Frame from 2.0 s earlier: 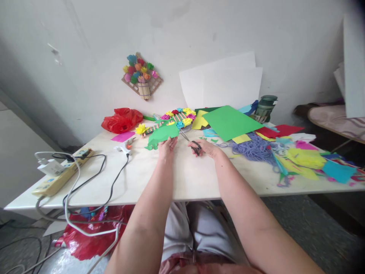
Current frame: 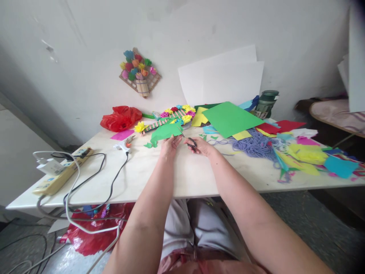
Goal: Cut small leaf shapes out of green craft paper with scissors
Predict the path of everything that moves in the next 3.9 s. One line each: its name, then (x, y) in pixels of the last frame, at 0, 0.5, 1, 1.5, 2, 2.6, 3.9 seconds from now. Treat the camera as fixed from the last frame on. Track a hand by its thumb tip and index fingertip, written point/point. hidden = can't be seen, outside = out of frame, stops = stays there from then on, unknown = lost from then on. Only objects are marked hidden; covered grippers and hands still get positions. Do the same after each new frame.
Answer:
right hand: (185, 140)/(184, 144) (185, 141)/(185, 145) (184, 143)/(186, 146) (185, 145)/(188, 147) (185, 145)/(188, 148) (186, 147)/(187, 148) (186, 148)/(189, 150)

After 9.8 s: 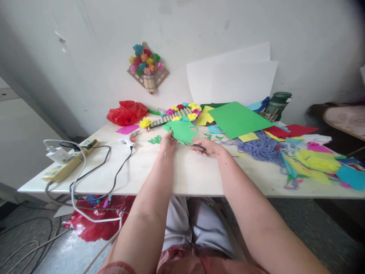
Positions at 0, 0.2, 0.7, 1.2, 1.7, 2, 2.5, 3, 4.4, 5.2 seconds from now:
black-handled scissors: (193, 145) (193, 145) (193, 146) (194, 145) (193, 145) (195, 143) (195, 142) (196, 142) (197, 141) (201, 136)
left hand: (172, 131)/(172, 130) (173, 131)/(172, 130) (173, 131)/(172, 130) (173, 131)/(173, 130) (172, 130)/(173, 130) (179, 130)/(179, 134) (185, 136)/(183, 136) (185, 137)/(183, 136) (181, 135)/(180, 133) (184, 135)/(184, 133)
right hand: (191, 149)/(195, 152) (190, 150)/(196, 152) (190, 150)/(193, 152) (190, 150)/(193, 152) (189, 149)/(193, 150) (189, 145)/(190, 145) (188, 145)/(189, 144) (190, 143)/(190, 145) (191, 141)/(193, 144) (199, 140)/(204, 140)

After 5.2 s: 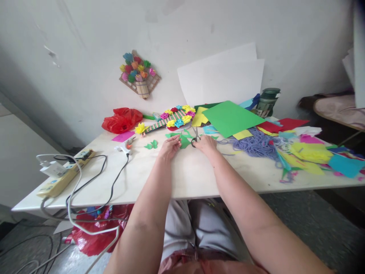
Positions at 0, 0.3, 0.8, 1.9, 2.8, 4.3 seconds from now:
small green paper leaf: (180, 139) (183, 141) (187, 141) (189, 142) stops
left hand: (179, 139)/(179, 136) (182, 139)/(182, 138) (185, 142)/(185, 142) (188, 142)/(187, 144) (189, 139)/(186, 143) (190, 145)/(188, 145)
right hand: (194, 142)/(200, 142) (196, 142)/(199, 141) (189, 138)/(188, 139) (191, 140)/(191, 141) (187, 137)/(192, 140) (191, 135)/(196, 138)

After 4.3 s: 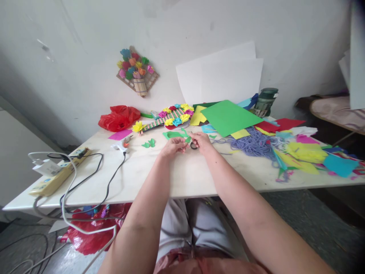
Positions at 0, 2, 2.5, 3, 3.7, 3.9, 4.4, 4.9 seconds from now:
small green paper leaf: (188, 140) (151, 142) stops
left hand: (187, 144)/(185, 143) (168, 140)/(168, 139) (174, 140)/(172, 137) (172, 137)/(172, 139) (171, 137)/(171, 138) (170, 135)/(169, 137) stops
right hand: (189, 134)/(193, 137) (186, 138)/(186, 141) (180, 150)/(177, 148) (186, 141)/(182, 144) (187, 138)/(185, 142) (188, 135)/(188, 138) (184, 140)/(185, 145) (197, 143)/(199, 141)

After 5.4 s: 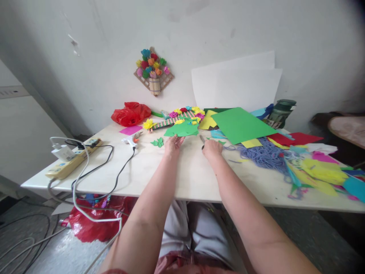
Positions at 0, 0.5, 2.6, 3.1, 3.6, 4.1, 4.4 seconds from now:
black-handled scissors: (204, 143) (204, 140) hidden (193, 151) (194, 146) stops

